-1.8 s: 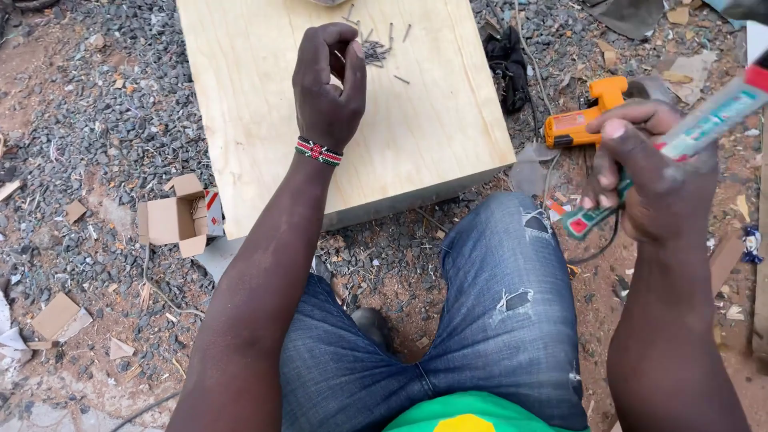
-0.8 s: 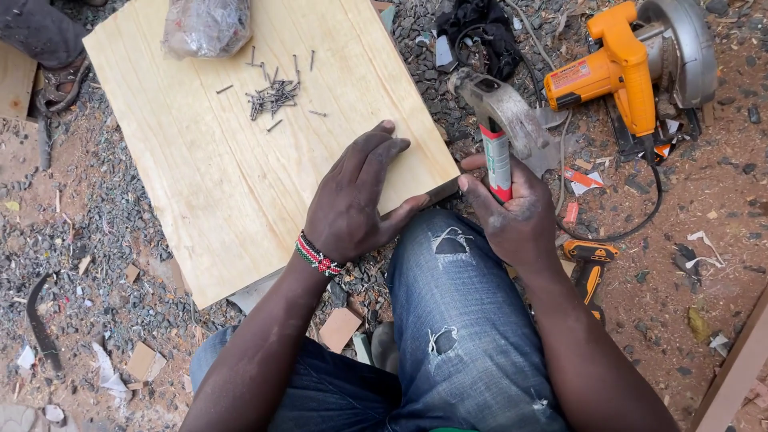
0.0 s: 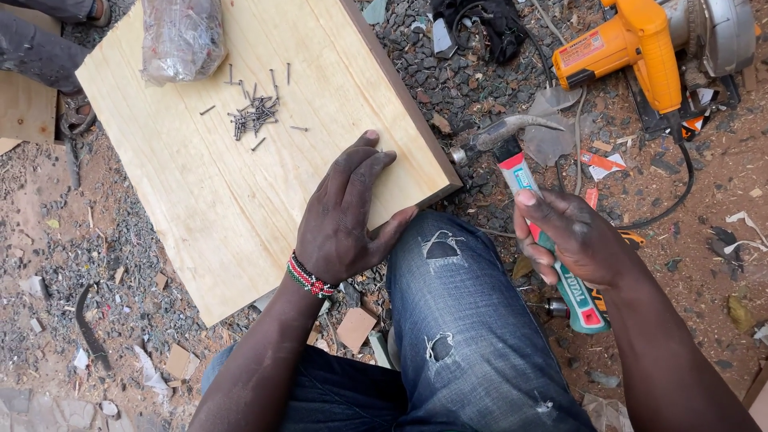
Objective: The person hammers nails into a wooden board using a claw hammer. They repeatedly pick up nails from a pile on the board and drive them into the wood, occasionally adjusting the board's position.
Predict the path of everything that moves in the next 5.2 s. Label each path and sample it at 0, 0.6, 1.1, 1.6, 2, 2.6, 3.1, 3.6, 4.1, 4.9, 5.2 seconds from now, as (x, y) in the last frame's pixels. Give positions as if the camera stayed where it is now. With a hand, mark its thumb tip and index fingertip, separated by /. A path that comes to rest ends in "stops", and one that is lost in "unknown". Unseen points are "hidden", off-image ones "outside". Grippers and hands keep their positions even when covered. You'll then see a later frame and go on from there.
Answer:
claw hammer with teal and red handle: (534, 206) (522, 205) (496, 218) (467, 219) (503, 195) (552, 239) (515, 239) (482, 255) (482, 254) (488, 245) (500, 238)
small metal nail: hidden hidden hidden hidden (379, 197) (401, 207) (402, 203) (404, 202) (405, 201) hidden hidden
left hand: (416, 209)/(390, 156) (414, 210)/(390, 156) (415, 210)/(386, 157) (415, 212)/(388, 159) (382, 197)/(390, 184) (394, 206)/(410, 200) (398, 203)/(408, 201) (401, 201)/(411, 199) (403, 202)/(413, 200) (429, 205)/(396, 130) (429, 207)/(397, 130)
right hand: (523, 200)/(524, 239) (512, 202)/(521, 239) (469, 217)/(495, 247) (444, 220)/(461, 244) (470, 198)/(461, 170) (534, 272)/(529, 246) (512, 294)/(529, 199) (494, 305)/(476, 234) (489, 306)/(484, 233) (490, 301)/(497, 220) (494, 278)/(497, 203)

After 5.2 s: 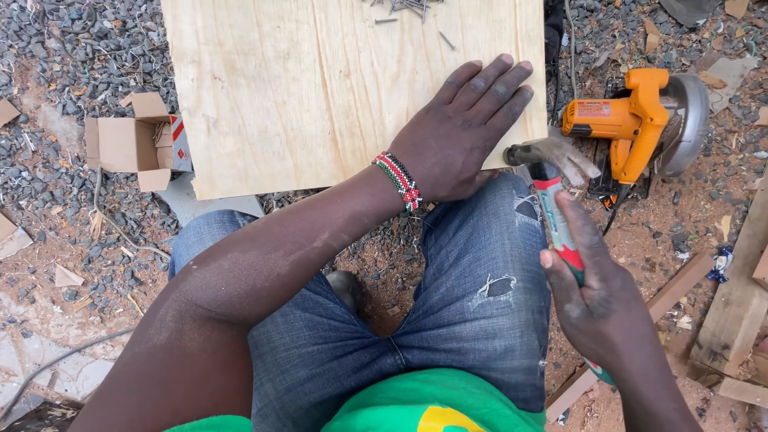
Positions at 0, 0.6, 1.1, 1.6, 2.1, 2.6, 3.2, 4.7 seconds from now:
claw hammer with teal and red handle: (559, 226) (543, 219) (544, 222) (547, 225) (556, 231) (560, 228) (559, 230) (452, 224)
small metal nail: hidden outside hidden hidden hidden (389, 160) (377, 167) (374, 174)
left hand: (499, 175)/(529, 92) (507, 175)/(529, 89) (507, 62)/(516, 7) outside/(478, 3) (395, 142)/(414, 132) (387, 158)/(389, 158) (377, 167)/(377, 167) (374, 177)/(368, 173)
right hand: (547, 256)/(561, 196) (535, 260)/(549, 194) (533, 253)/(552, 194) (533, 252)/(558, 192) (538, 253)/(565, 191) (540, 254)/(571, 189) (538, 255)/(571, 191) (444, 265)/(459, 196)

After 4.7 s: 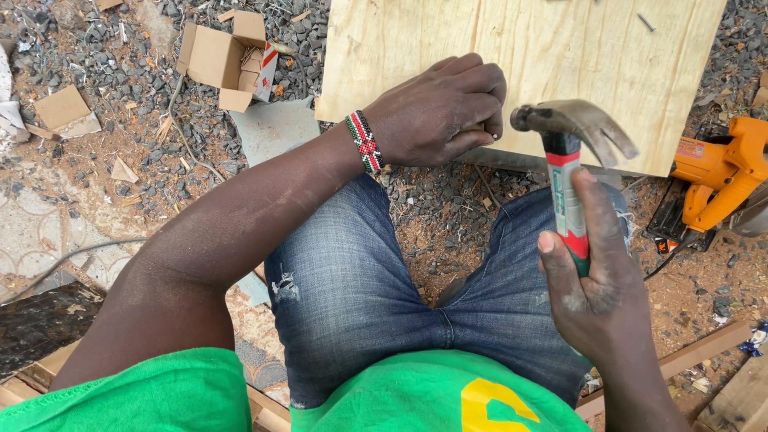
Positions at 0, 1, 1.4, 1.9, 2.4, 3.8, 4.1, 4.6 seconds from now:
claw hammer with teal and red handle: (568, 204) (586, 192) outside outside (764, 80) (569, 197) (560, 211) (592, 189)
left hand: (497, 139)/(492, 133) (488, 158)/(492, 59) (483, 157)/(500, 63) (479, 159)/(496, 64) (479, 159)/(494, 70) (486, 160)/(489, 70) (490, 158)/(490, 70) (478, 158)/(491, 70)
right hand: (548, 241)/(581, 178) (562, 228)/(603, 157) outside outside/(746, 67) outside/(727, 66) (558, 237)/(572, 166) (544, 242)/(558, 186) (585, 245)/(599, 165)

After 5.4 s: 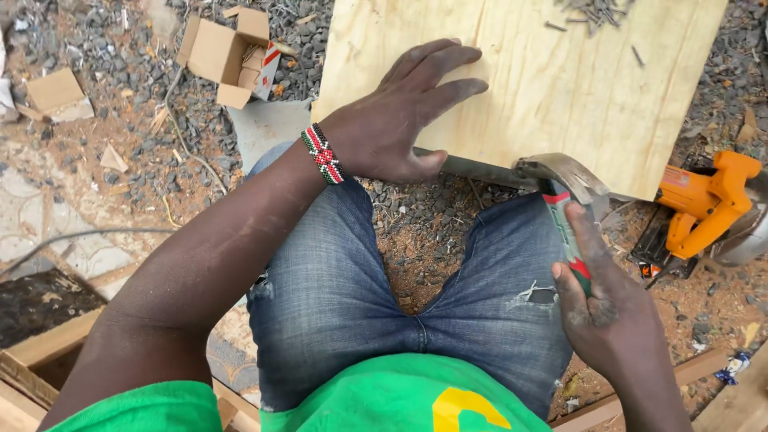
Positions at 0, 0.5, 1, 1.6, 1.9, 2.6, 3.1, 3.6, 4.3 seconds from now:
claw hammer with teal and red handle: (568, 234) (620, 253) (627, 252) (510, 185) (478, 177) (459, 173) (491, 163) (484, 133) (475, 157)
small metal nail: (637, 55) (586, 41) (529, 25) (377, 126) stops
left hand: (443, 156)/(485, 87) (629, 25)/(651, 35) (516, 28)/(468, 46) (383, 121)/(378, 127) (383, 122)/(379, 122) (384, 120)/(374, 117) (379, 125)/(378, 105) (332, 88)/(324, 109) (332, 79)/(318, 107)
right hand: (560, 272)/(574, 207) (595, 279)/(640, 227) (599, 278)/(653, 226) (499, 236)/(521, 151) (472, 225)/(486, 145) (464, 220)/(457, 145) (478, 216)/(507, 141) (476, 183)/(498, 109) (477, 208)/(488, 138)

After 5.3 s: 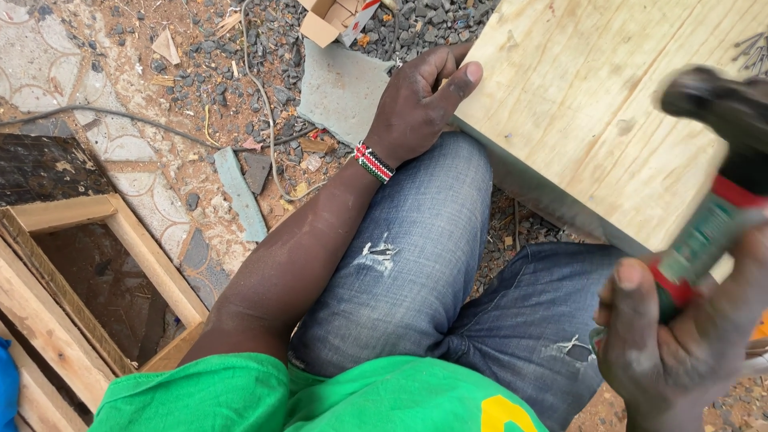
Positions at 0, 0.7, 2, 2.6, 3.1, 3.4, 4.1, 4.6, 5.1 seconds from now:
claw hammer with teal and red handle: (706, 228) (549, 203) (658, 318) (660, 319) (658, 306) (646, 286) (608, 259) (690, 292) (672, 284)
left hand: (474, 69)/(439, 91) (475, 70)/(438, 91) outside (612, 111)/(618, 115) (569, 169)/(564, 172) (565, 170)/(561, 172) (562, 175)/(557, 169) stops
right hand: (636, 265)/(749, 215) (555, 256)/(575, 193) (621, 333)/(691, 302) (612, 338)/(699, 301) (618, 339)/(685, 293) (610, 330)/(671, 270) (583, 306)/(617, 235) (626, 336)/(720, 285) (606, 328)/(697, 293)

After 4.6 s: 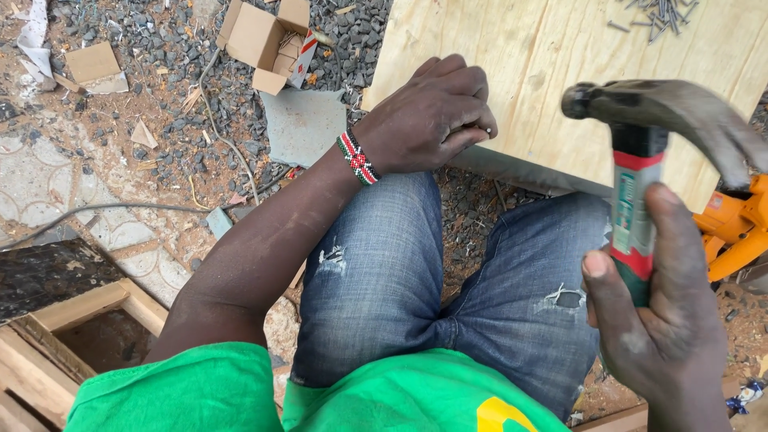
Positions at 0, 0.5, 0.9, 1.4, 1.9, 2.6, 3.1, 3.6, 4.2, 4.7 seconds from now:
claw hammer with teal and red handle: (635, 210) (609, 206) (695, 271) (547, 206) (634, 200) (587, 219) (672, 270) (663, 266) (671, 279) (733, 306)
small metal nail: hidden hidden hidden hidden hidden hidden hidden hidden (668, 66) (622, 174)
left hand: (492, 136)/(484, 136) (492, 136)/(484, 136) (482, 162)/(509, 100) (466, 158)/(503, 37) (449, 152)/(505, 32) (480, 156)/(518, 62) outside outside (657, 66)/(688, 59) (627, 170)/(621, 182)
right hand: (594, 269)/(657, 195) (570, 267)/(629, 207) (603, 268)/(724, 279) (529, 249)/(563, 180) (575, 251)/(661, 207) (575, 258)/(590, 186) (641, 291)/(697, 237) (629, 287)/(686, 239) (639, 297)/(649, 268) (685, 331)/(720, 282)

